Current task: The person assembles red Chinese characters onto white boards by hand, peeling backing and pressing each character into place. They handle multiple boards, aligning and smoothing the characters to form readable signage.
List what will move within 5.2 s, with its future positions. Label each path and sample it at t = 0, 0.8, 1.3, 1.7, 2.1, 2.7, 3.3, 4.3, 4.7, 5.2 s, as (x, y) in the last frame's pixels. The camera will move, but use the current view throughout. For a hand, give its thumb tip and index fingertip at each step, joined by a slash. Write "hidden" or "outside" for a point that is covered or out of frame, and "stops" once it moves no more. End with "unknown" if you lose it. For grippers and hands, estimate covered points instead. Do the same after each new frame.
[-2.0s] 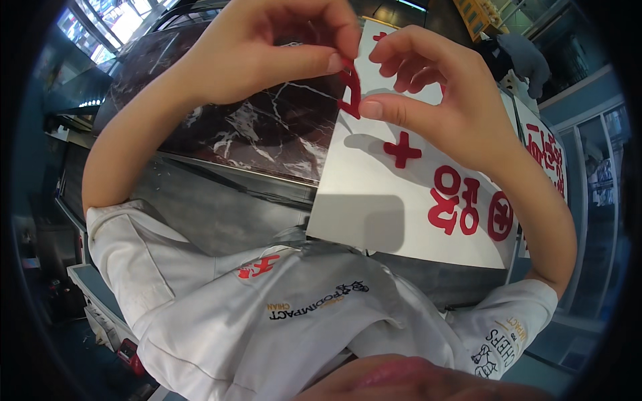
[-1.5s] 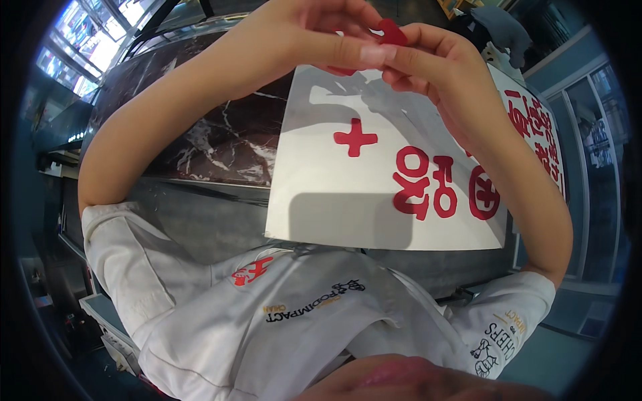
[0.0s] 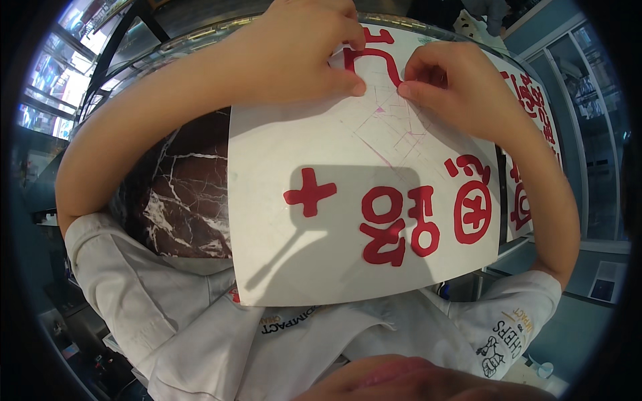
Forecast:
red cross-shaped cutout: (310, 192) (310, 192) (332, 165) (340, 81) (382, 38) (378, 65) stops
left hand: (350, 81)/(353, 42) (304, 168)/(331, 155) (305, 168)/(311, 155) (301, 88)/(294, 81) (340, 33)/(345, 13) (316, 114)/(314, 103) (279, 195)/(301, 189) (297, 230)/(317, 197) (290, 246)/(309, 208) (284, 281)/(306, 213)
right hand: (406, 90)/(415, 84) (401, 40)/(399, 30) (395, 44)/(393, 33) (378, 105)/(367, 88) (400, 57)/(391, 68) (393, 55)/(401, 66) (394, 84)/(391, 63) (570, 123)/(565, 113) (575, 146)/(575, 143) (550, 145)/(548, 137)

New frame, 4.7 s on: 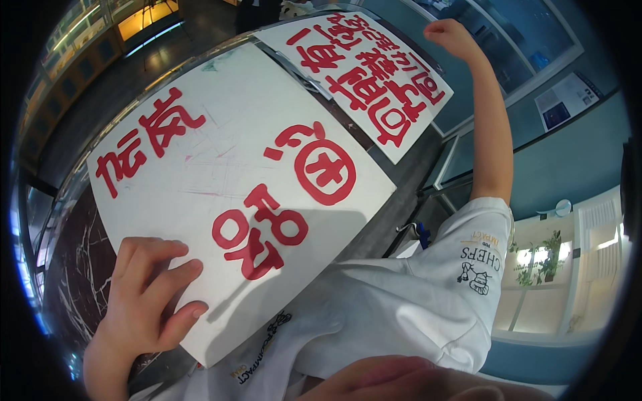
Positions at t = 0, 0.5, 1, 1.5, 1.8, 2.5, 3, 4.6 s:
red 4-shaped cutout: hidden (406, 59) (406, 48) (201, 220) (205, 213) (188, 227) (195, 225) (199, 227)
short red stroke cutout: hidden hidden hidden hidden hidden (402, 42) (201, 86) (199, 99)
left hand: (203, 307)/(190, 270) (222, 335)/(198, 274) (223, 332)/(200, 269) (210, 322)/(196, 274) (215, 311)/(201, 254) (210, 313)/(193, 263) (212, 309)/(197, 260) (159, 267)/(159, 243)
right hand: (425, 33)/(424, 31) (399, 51)/(393, 46) (405, 38)/(402, 37) (283, 65)/(271, 55) (420, 65)/(413, 62) (409, 47)/(408, 45) (199, 76)/(202, 77) (222, 196)/(203, 201)

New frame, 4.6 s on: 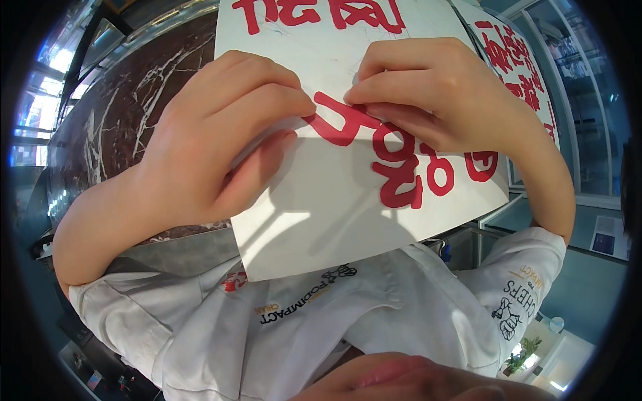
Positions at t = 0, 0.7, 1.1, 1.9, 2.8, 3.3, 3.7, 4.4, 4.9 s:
red 4-shaped cutout: (342, 120) (430, 5) (420, 12) stops
red 载 character: (527, 93) (527, 93) (527, 93) (527, 93) (527, 93) (532, 88) (548, 45) (212, 59) (247, 64)
left hand: (271, 134)/(298, 107) (267, 143)/(298, 123) (264, 145)/(287, 125) (264, 147)/(284, 128) (207, 85)/(221, 71) (532, 143)/(539, 131) (539, 54)/(508, 17) outside (229, 52)/(223, 40)
right hand: (382, 107)/(366, 98) (443, 16)/(442, 25) (436, 16)/(435, 19) (547, 125)/(543, 107) (525, 78)/(520, 65) (534, 75)/(532, 73) (553, 39)/(553, 30) (509, 85)/(510, 80) (511, 30)/(516, 31)

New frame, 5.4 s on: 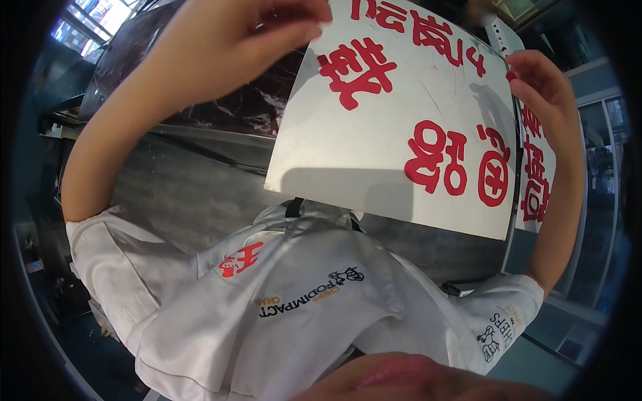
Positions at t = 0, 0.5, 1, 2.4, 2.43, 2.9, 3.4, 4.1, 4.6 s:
red 载 character: (357, 72) (375, 73) (391, 85) (368, 92) stops
red 力-shaped cutout: (362, 8) (362, 8) (362, 8) (362, 8) (362, 8) (362, 8) (351, 24) outside outside
left hand: (308, 39)/(320, 24) (368, 98)/(389, 56) (370, 105)/(379, 76) (494, 72)/(493, 60) (495, 71)/(494, 59) (492, 39)/(484, 28) outside (363, 9)/(363, 5) outside
right hand: (511, 82)/(507, 69) (467, 66)/(462, 63) (425, 52)/(423, 61) (557, 119)/(554, 115) (554, 120)/(552, 116) (563, 121)/(557, 114) (341, 10)/(348, 7) outside outside

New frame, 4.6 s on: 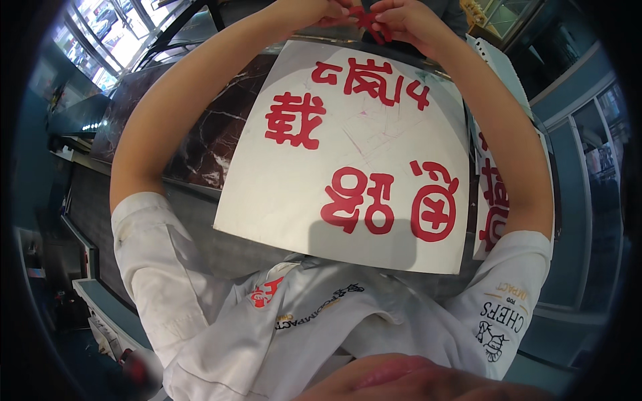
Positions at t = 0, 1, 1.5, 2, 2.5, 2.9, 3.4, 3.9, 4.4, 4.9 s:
red 力-shaped cutout: (369, 21) (340, 24) hidden hidden hidden hidden hidden hidden hidden hidden
left hand: (344, 15)/(354, 13) (304, 35)/(308, 35) (282, 43)/(286, 43) (354, 66)/(361, 61) (368, 102)/(373, 96) (361, 70)/(368, 69) (367, 86)/(376, 88) (395, 170)/(404, 162) (413, 226)/(450, 184) (408, 236)/(446, 194)
right hand: (372, 15)/(364, 9) (352, 13)/(347, 12) (378, 26)/(376, 27) (435, 74)/(434, 71) (465, 121)/(460, 113) (465, 126)/(461, 121) (463, 141)/(457, 136) (442, 166)/(434, 155) (557, 125)/(553, 112) (529, 133)/(523, 127)

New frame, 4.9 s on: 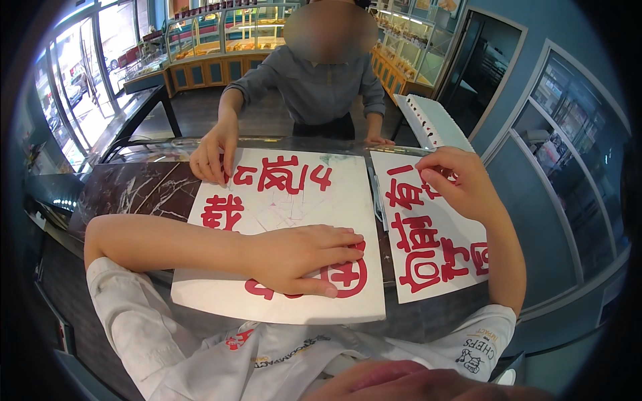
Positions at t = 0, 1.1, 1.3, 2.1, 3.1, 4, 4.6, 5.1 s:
red squiggly 心 cutout: hidden (345, 237) (345, 237) (345, 237) (345, 237) (345, 237) (360, 233) (350, 254)
red circled-cross character: (345, 275) (347, 283) (346, 295) (344, 289) stops
red loop-and-fork cutout: (259, 288) (259, 288) (259, 288) (248, 270) (219, 267) (265, 263) (260, 251) (260, 251)
red square-and-ring cutout: (294, 271) (294, 271) (294, 271) (280, 287) (243, 275) (305, 250) (306, 240) (291, 225)
long red bar cutout: hidden hidden hidden hidden (373, 165) (266, 206) stops
left hand: (330, 294)/(359, 252) (322, 223)/(321, 216) (330, 238)/(332, 230) (268, 343)/(285, 274) (201, 213)/(209, 179) (285, 299)/(305, 241) (222, 266)/(229, 209) (302, 322)/(315, 255)
right hand: (427, 173)/(421, 170) (361, 321)/(357, 296) (361, 321)/(358, 304) (365, 291)/(361, 283) (375, 166)/(374, 164) (374, 223)/(369, 214) (366, 234)/(354, 222) (366, 254)/(350, 242)

